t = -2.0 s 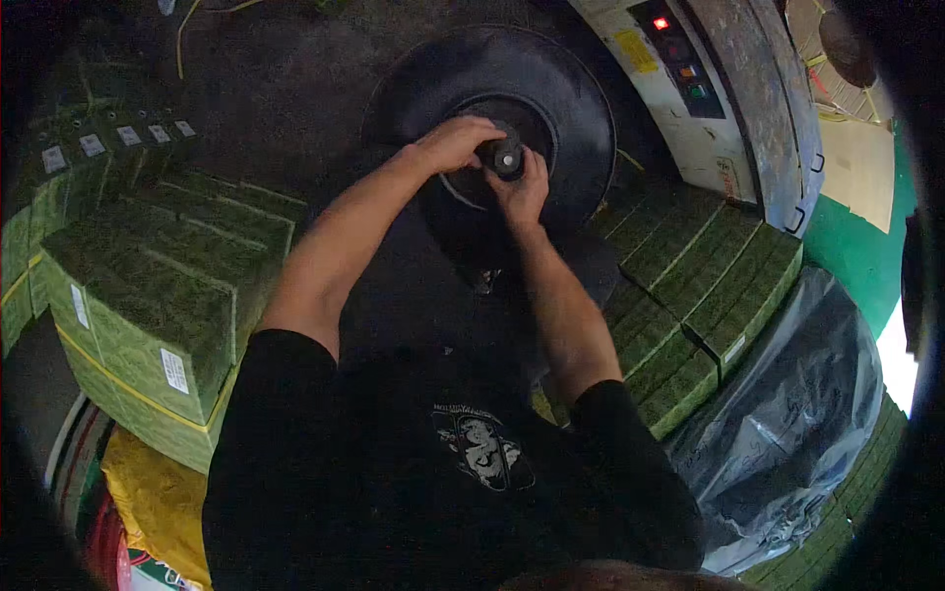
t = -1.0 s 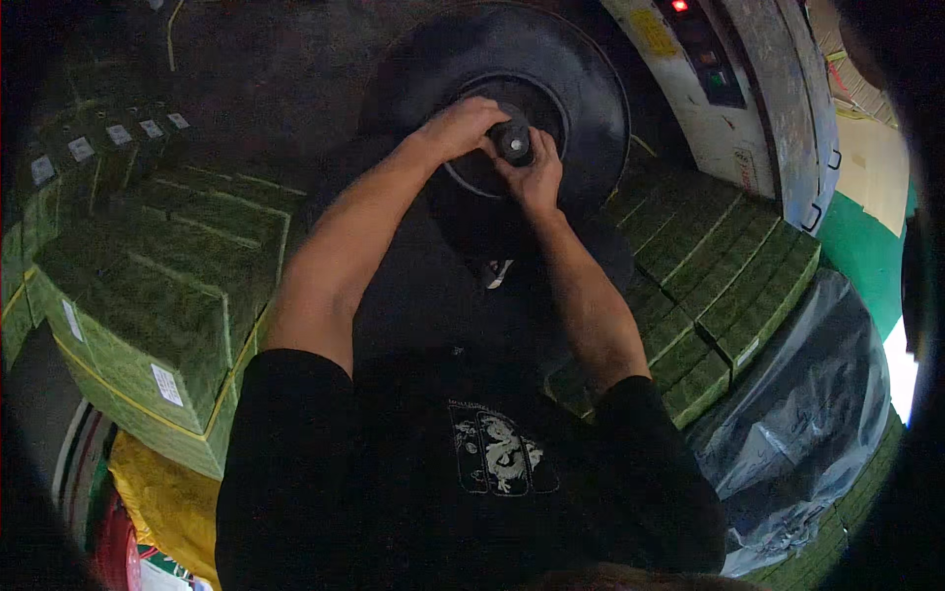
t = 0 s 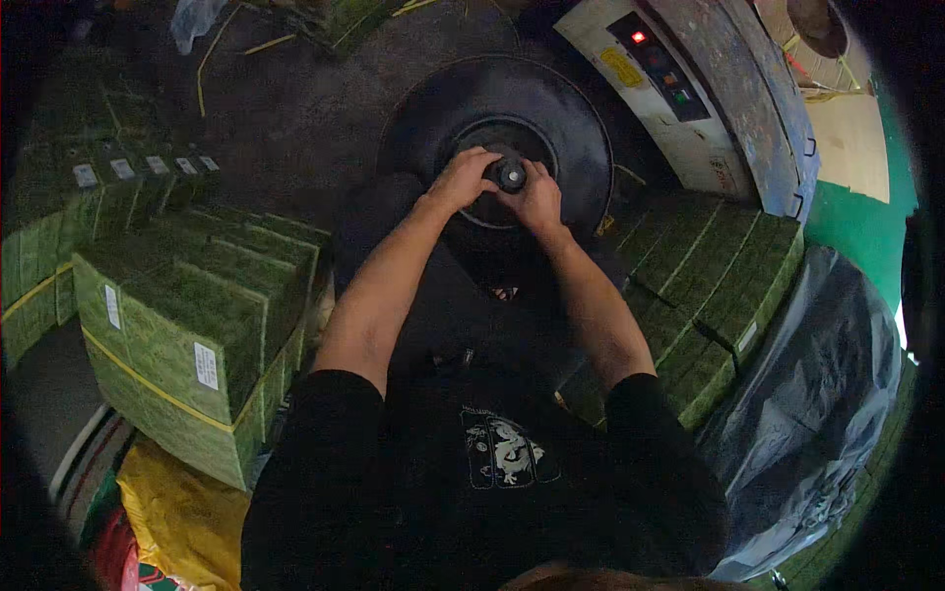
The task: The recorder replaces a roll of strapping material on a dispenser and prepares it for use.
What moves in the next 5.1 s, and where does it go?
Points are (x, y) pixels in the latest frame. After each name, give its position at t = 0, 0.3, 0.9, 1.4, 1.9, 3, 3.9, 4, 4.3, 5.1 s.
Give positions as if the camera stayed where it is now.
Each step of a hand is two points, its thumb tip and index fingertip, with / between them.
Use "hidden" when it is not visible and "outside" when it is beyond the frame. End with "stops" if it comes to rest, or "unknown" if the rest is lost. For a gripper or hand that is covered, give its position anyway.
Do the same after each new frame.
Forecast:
black round locking knob: (508, 174) (507, 176) (499, 179) (495, 186) (489, 182) (496, 189) (602, 196) (597, 191) (589, 188) (583, 194)
metal coil spring: hidden hidden hidden hidden hidden hidden (492, 165) (491, 163) (488, 162) (497, 112)
left hand: (492, 188)/(497, 155) (498, 188)/(499, 150) (504, 190)/(502, 166) (487, 185)/(506, 165) (481, 192)/(503, 160) (484, 189)/(519, 171) (510, 180)/(497, 148) (511, 181)/(500, 147) (511, 175)/(494, 146) (533, 126)/(514, 91)
right hand: (500, 199)/(522, 163) (507, 200)/(518, 157) (494, 192)/(520, 167) (491, 207)/(513, 170) (472, 190)/(514, 175) (483, 207)/(520, 180) (588, 198)/(628, 196) (583, 196)/(624, 192) (577, 193)/(615, 189) (572, 202)/(609, 193)

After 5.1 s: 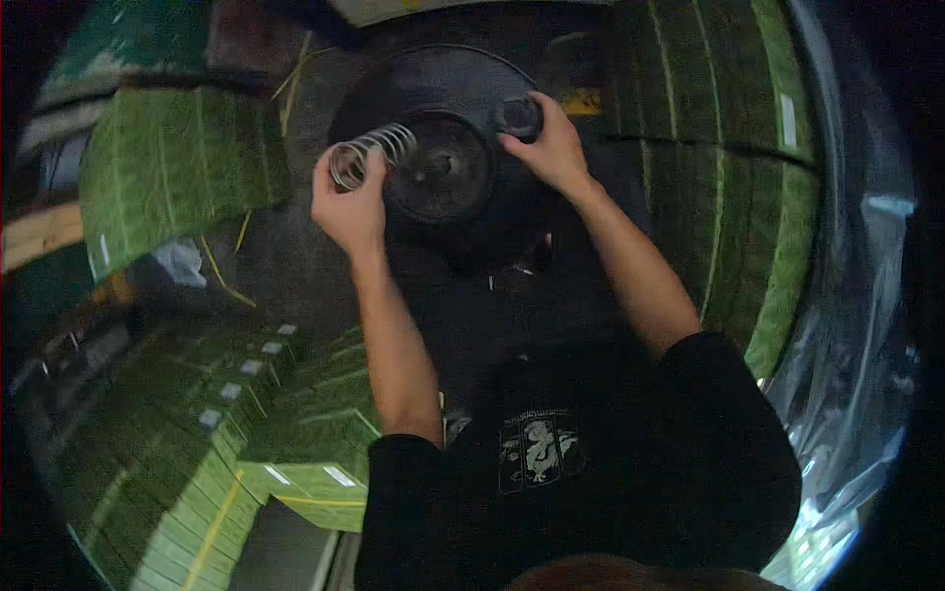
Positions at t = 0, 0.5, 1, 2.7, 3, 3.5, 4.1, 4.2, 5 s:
black round locking knob: (518, 118) (329, 335) (340, 498) stops
metal coil spring: (372, 155) (309, 487) (328, 558) (327, 534) stops
black reel disc with center hole: (440, 163) (440, 163) (440, 163) (426, 157) (425, 167) (440, 166) (450, 181) (451, 188) (438, 172)
left hand: (382, 156)/(346, 147) (306, 502)/(287, 519) (321, 553)/(312, 561) (392, 248)/(385, 271) (340, 220)/(339, 236) (321, 130)/(303, 134) (328, 97)/(320, 99) (331, 97)/(320, 97) (344, 79)/(330, 77)
right hand: (507, 142)/(535, 96) (355, 357)/(302, 322) (359, 493)/(302, 481) (424, 27)/(453, 23) (507, 63)/(524, 67) (570, 171)/(583, 186) (557, 251)/(574, 255) (554, 256)/(565, 258) (547, 235)/(535, 222)

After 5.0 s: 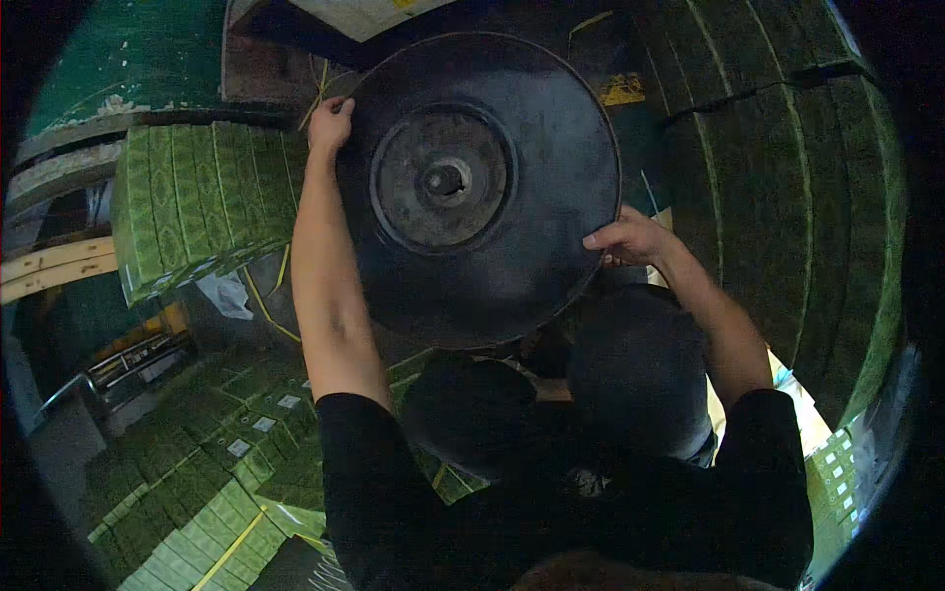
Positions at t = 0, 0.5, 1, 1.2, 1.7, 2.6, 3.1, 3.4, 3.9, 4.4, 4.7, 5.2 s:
black reel disc with center hole: (453, 180) (456, 157) (452, 160) (434, 150) outside hidden hidden hidden outside stops
empty cardboard spool: hidden hidden hidden hidden (466, 194) (485, 173) (500, 162) (506, 147) (564, 136) (571, 406) (215, 373) (151, 340)
left hand: (351, 99)/(338, 100) (444, 180)/(437, 140) (318, 186)/(289, 207) (280, 210)/(275, 213) (185, 148)/(203, 135) (370, 212)/(388, 217) (430, 221)/(450, 212) (432, 204)/(464, 192) (448, 178)/(497, 155) (214, 523)/(253, 485) (168, 570)/(155, 529) (93, 448)/(97, 426)
right hand: (589, 241)/(575, 228) (584, 244)/(576, 209) (608, 239)/(592, 215) (603, 228)/(586, 196) outside (527, 137)/(534, 69) (548, 142)/(539, 87) (566, 125)/(555, 83) (633, 98)/(616, 67) unknown

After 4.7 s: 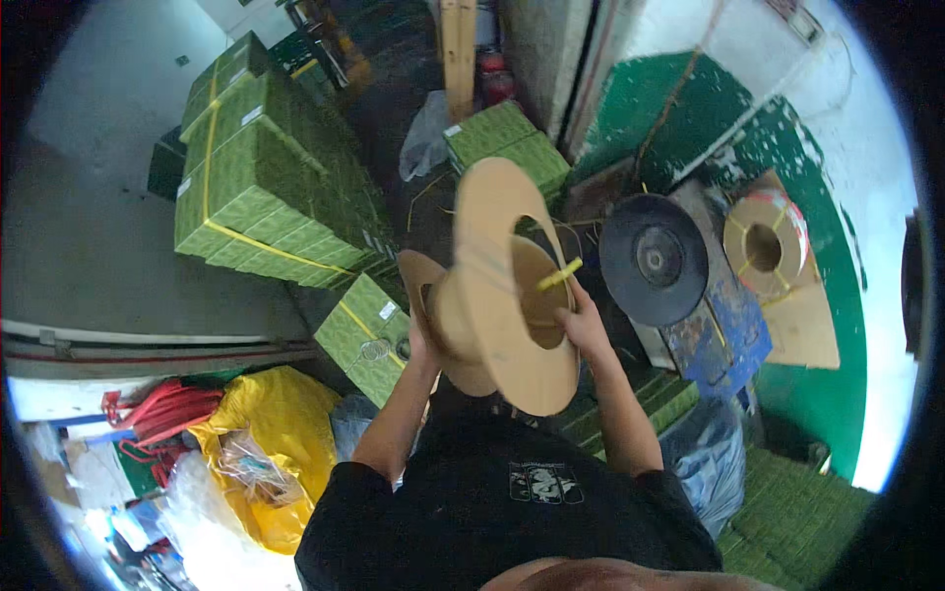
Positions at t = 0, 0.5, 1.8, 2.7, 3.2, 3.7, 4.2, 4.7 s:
empty cardboard spool: (499, 295) (410, 136) (406, 55) (406, 55) (406, 55) (406, 55) hidden hidden
strapping roll in red and white wrapper: (765, 244) (765, 244) (765, 244) (765, 244) (765, 244) (765, 244) (785, 239) (784, 241)
left hand: (418, 301)/(443, 293) (345, 114)/(359, 113) (602, 286)/(610, 267) (469, 268)/(467, 269) (500, 333)/(497, 335) (502, 289)/(499, 293) (619, 282)/(607, 283) (783, 224)/(762, 236)
right hand: (559, 310)/(565, 274) (433, 86)/(443, 93) (634, 288)/(600, 271) (616, 395)/(618, 396) (640, 410)/(642, 408) (692, 403)/(711, 396) (774, 278)/(784, 280) (774, 273)/(794, 271)

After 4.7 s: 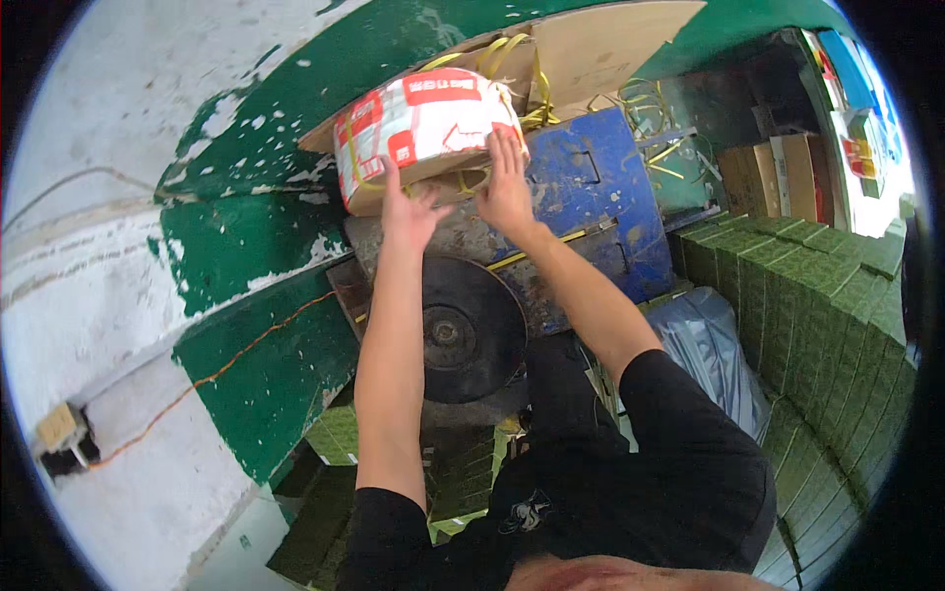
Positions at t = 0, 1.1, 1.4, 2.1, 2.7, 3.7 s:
strapping roll in red and white wrapper: (431, 136) (417, 200) (387, 228) (348, 294) (339, 285) (311, 394)
left hand: (393, 161)/(421, 178) (380, 231)/(394, 222) (402, 250)/(406, 238) (412, 246)/(412, 234) (416, 248)/(417, 240) (388, 316)/(414, 293)
right hand: (489, 187)/(494, 136) (421, 178)/(430, 129) (429, 200)/(428, 172) (455, 184)/(453, 162) (448, 194)/(444, 168) (444, 264)/(442, 223)

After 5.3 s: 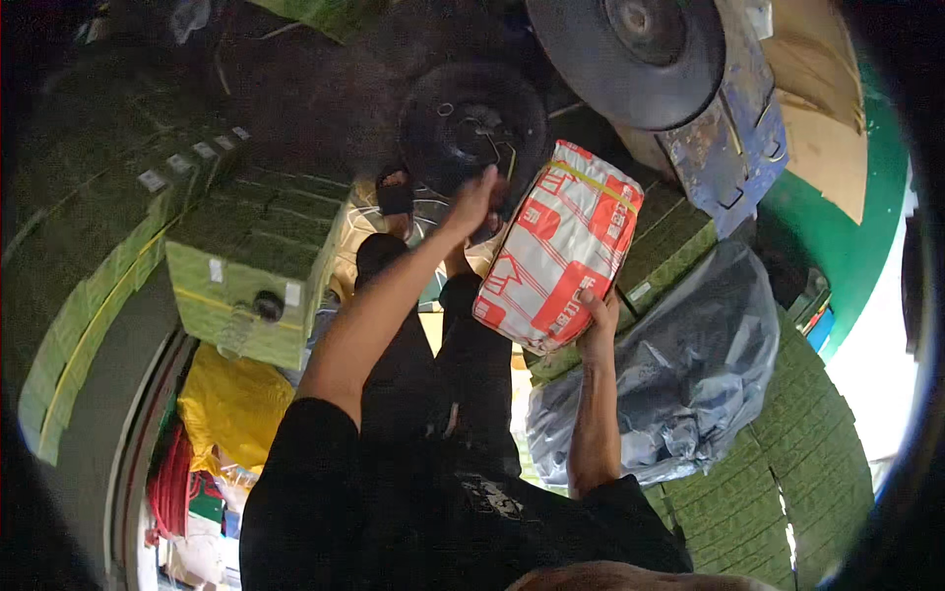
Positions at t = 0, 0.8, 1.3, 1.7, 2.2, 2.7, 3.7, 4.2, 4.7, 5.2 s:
strapping roll in red and white wrapper: (560, 247) (561, 229) (535, 190) (509, 172) (512, 160) (540, 171) (592, 201) (595, 196) (601, 193) (611, 201)
black reel disc with spindle: (472, 131) (472, 131) (472, 131) (472, 131) (505, 150) (519, 165) (520, 202) (515, 196) (524, 195) (523, 194)
left hand: (507, 182)/(510, 184) (516, 183)/(521, 158) (471, 170)/(479, 168) (420, 162)/(426, 157) (418, 148)/(416, 151) (432, 179)/(422, 186) (491, 192)/(485, 187) (491, 193)/(484, 176) (493, 179)/(483, 162) (479, 176)/(473, 177)
right hand: (588, 290)/(589, 267) (578, 275)/(584, 257) (513, 230)/(545, 218) (447, 207)/(491, 187) (444, 171)/(489, 159) (493, 186)/(542, 165) (594, 229)/(578, 214) (600, 203)/(588, 192) stops

